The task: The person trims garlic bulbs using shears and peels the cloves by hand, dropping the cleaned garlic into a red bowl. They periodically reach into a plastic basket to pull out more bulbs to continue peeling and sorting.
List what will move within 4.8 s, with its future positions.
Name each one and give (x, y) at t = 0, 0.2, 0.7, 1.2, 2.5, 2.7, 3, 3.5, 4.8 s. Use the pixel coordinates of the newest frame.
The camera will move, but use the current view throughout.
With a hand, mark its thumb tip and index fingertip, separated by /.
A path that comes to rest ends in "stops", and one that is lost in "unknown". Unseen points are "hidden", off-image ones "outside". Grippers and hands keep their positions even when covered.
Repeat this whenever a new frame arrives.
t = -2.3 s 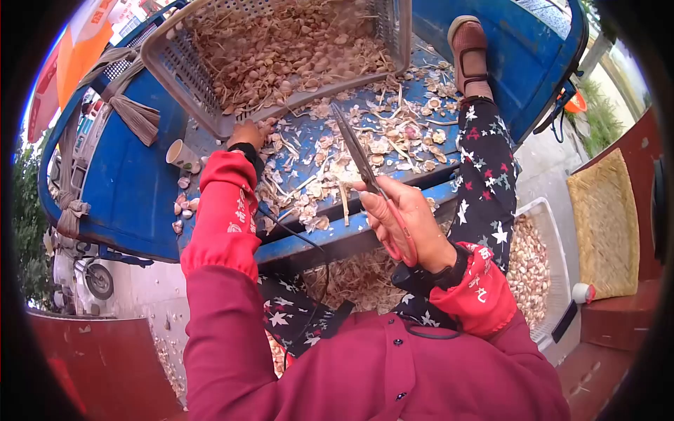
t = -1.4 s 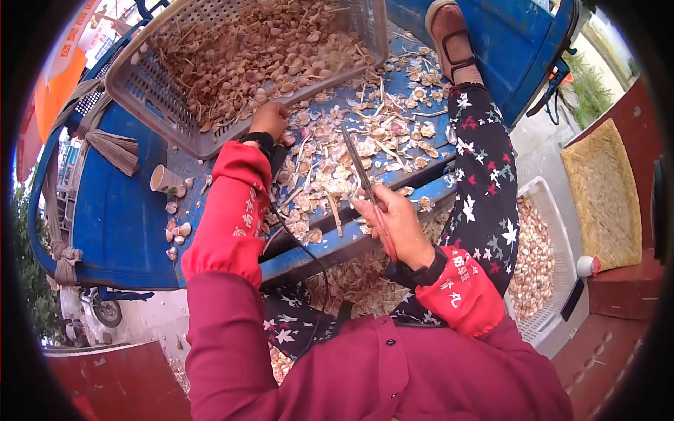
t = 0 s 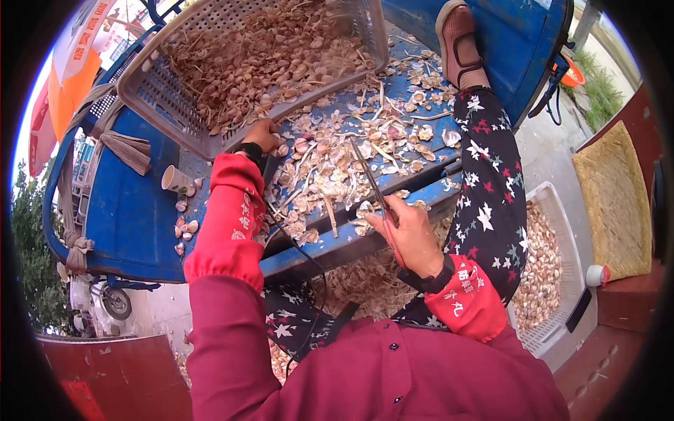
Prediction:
red-handled shears: (383, 206) (376, 211) (367, 225) (366, 231) (394, 206) (382, 210) (382, 224) (392, 211) (398, 209)
garlic clove: hidden (274, 134) (309, 188) (308, 198) hidden hidden hidden hidden hidden
garlic clove: hidden hidden hidden hidden (325, 139) (339, 163) (344, 177) hidden hidden
left hand: (282, 142)/(275, 134) (282, 141)/(276, 134) (307, 188)/(307, 181) (309, 200)/(307, 190) (331, 149)/(328, 144) (338, 165)/(338, 156) (342, 181)/(341, 172) (305, 135)/(300, 132) (350, 159)/(348, 137)
right hand: (370, 219)/(383, 212) (366, 226)/(379, 211) (367, 240)/(376, 220) (368, 255)/(371, 224) (384, 225)/(397, 206) (377, 231)/(394, 205) (374, 240)/(384, 218) (389, 221)/(385, 229) (386, 213)/(390, 220)

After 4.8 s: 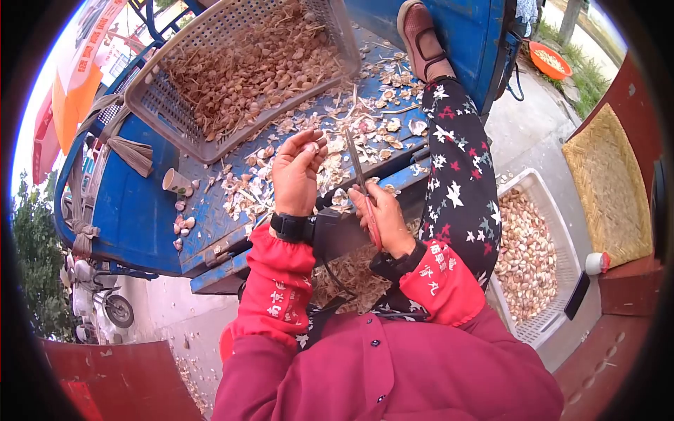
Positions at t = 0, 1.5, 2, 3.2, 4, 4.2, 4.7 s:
red-handled shears: (363, 189) (315, 215) (289, 214) (274, 210) (230, 178) (233, 163) (241, 190)
garlic clove: (312, 148) (270, 179) (247, 184) (239, 189) (237, 193) (227, 191) (227, 195)
left hand: (315, 146)/(314, 128) (269, 179)/(269, 172) (243, 185)/(243, 179) (234, 189)/(234, 185) (232, 192)/(234, 187) (222, 192)/(222, 188) (226, 195)/(224, 188)
right hand: (351, 192)/(358, 201) (317, 234)/(326, 211) (302, 233)/(295, 208) (271, 226)/(283, 211) (231, 202)/(229, 180) (237, 178)/(232, 154) (255, 200)/(238, 181)

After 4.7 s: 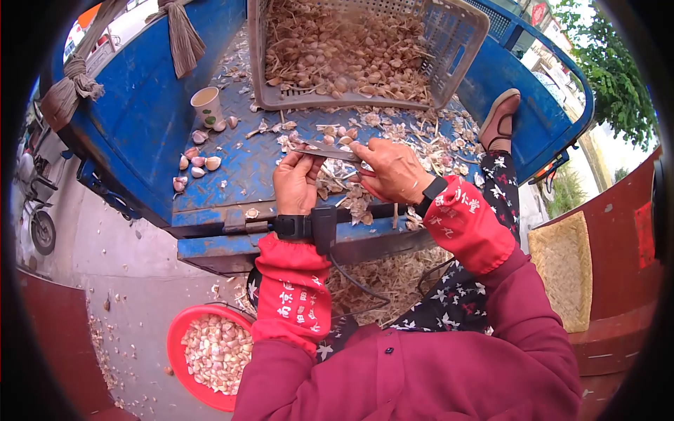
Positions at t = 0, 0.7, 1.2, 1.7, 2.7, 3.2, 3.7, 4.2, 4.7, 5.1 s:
red-handled shears: (351, 158) (398, 169) (446, 192) (456, 194) (448, 203) (447, 211) (444, 210) (433, 210) (436, 211) (460, 201)
garlic clove: hidden hidden hidden (382, 139) (433, 156) hidden hidden hidden hidden hidden
garlic clove: hidden hidden hidden hidden hidden hidden hidden (397, 166) (422, 165) hidden
left hand: (308, 153)/(308, 144) (298, 151)/(298, 148) (326, 138)/(332, 131) (383, 142)/(383, 142) (428, 151)/(431, 153) (494, 166)/(490, 166) (309, 143)/(305, 136) (397, 169)/(399, 160) (420, 172)/(418, 161) (350, 130)/(351, 130)
right hand: (361, 177)/(355, 146) (387, 183)/(399, 180) (440, 207)/(443, 203) (452, 212)/(461, 200) (441, 205)/(434, 213) (444, 204)/(435, 210) (438, 222)/(442, 213) (428, 228)/(439, 211) (432, 227)/(441, 208) (472, 194)/(444, 197)

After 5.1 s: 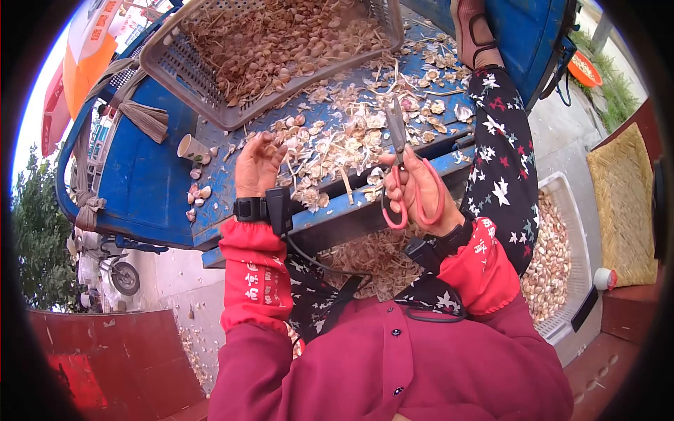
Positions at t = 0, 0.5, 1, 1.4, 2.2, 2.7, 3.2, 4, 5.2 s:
red-handled shears: (402, 160) (382, 177) (369, 179) (370, 188) (382, 176) (394, 147) (394, 167) (373, 179) (382, 177)
left hand: (262, 135)/(264, 134) (297, 148)/(292, 140) (325, 145)/(321, 136) (327, 149)/(323, 139) (296, 131)/(294, 126) (519, 114)/(527, 121) (308, 127)/(304, 121) (331, 154)/(328, 128) (292, 123)/(290, 120)
right hand: (412, 147)/(384, 161) (370, 194)/(385, 191) (368, 204)/(380, 174) (359, 201)/(371, 193) (372, 195)/(389, 191) (392, 157)/(378, 172) (389, 168)/(387, 184) (372, 202)/(384, 177) (371, 190)/(387, 193)

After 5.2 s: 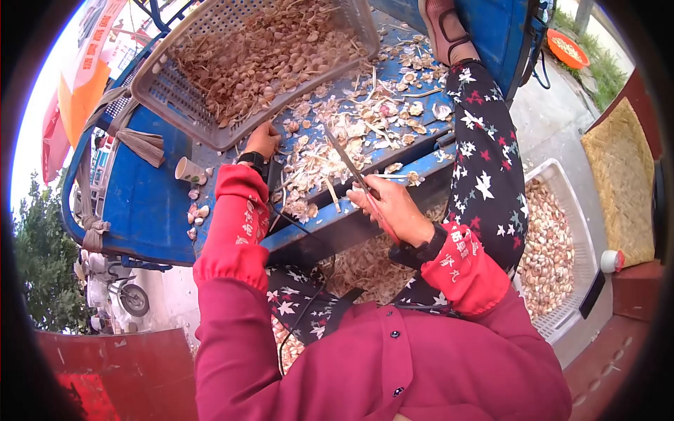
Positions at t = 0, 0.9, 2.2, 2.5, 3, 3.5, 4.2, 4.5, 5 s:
red-handled shears: (361, 183) (368, 174) (360, 178) (360, 188) (376, 174) (359, 182) (357, 182) (356, 185) (395, 159)
garlic clove: hidden hidden hidden hidden hidden (258, 141) (310, 151) (312, 149) hidden
left hand: (280, 139)/(277, 136) (309, 87)/(310, 86) (307, 147)/(311, 140) (306, 147)/(312, 146) (355, 101)/(359, 98) (262, 143)/(262, 137) (303, 151)/(304, 146) (306, 153)/(307, 147) (330, 127)/(333, 123)
right hand: (351, 197)/(368, 198) (358, 185)/(369, 197) (366, 197)/(373, 174) (352, 204)/(364, 194) (372, 175)/(371, 189) (352, 203)/(365, 183) (360, 203)/(368, 174) (353, 194)/(354, 199) (391, 156)/(379, 168)

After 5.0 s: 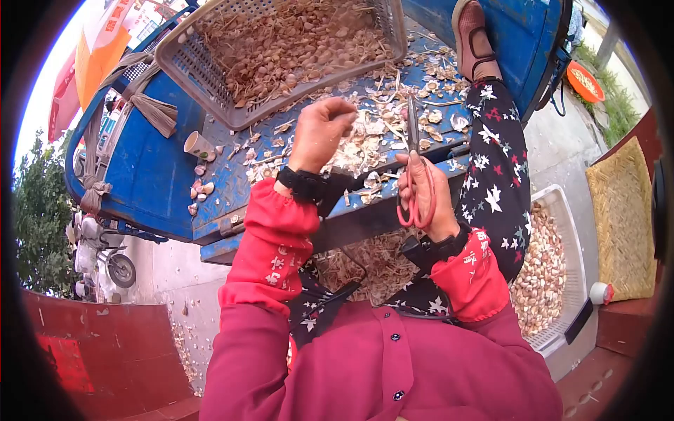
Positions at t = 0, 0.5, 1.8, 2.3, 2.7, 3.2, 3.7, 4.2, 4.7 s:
red-handled shears: (414, 160) (410, 165) (433, 119) (447, 83) (426, 90) (409, 84) (424, 100) (405, 216) (405, 145)
pile of garlic skins and stems: (363, 137) (363, 137) (363, 137) (367, 138) (385, 133) (390, 139) (379, 143) (385, 231) (365, 270)
left hand: (355, 120)/(358, 116) (295, 137)/(296, 134) (250, 142)/(242, 135) (314, 117)/(304, 104) (375, 108)/(370, 89) (392, 84)/(381, 75) (358, 109)/(354, 96) (360, 250)/(372, 214) (348, 214)/(350, 174)
right hand: (412, 156)/(397, 167) (409, 160)/(393, 170) (418, 126)/(437, 128) (442, 84)/(457, 88) (424, 99)/(437, 100) (417, 93)/(424, 91) (431, 123)/(440, 121) (411, 229)/(419, 216) (411, 159)/(420, 146)

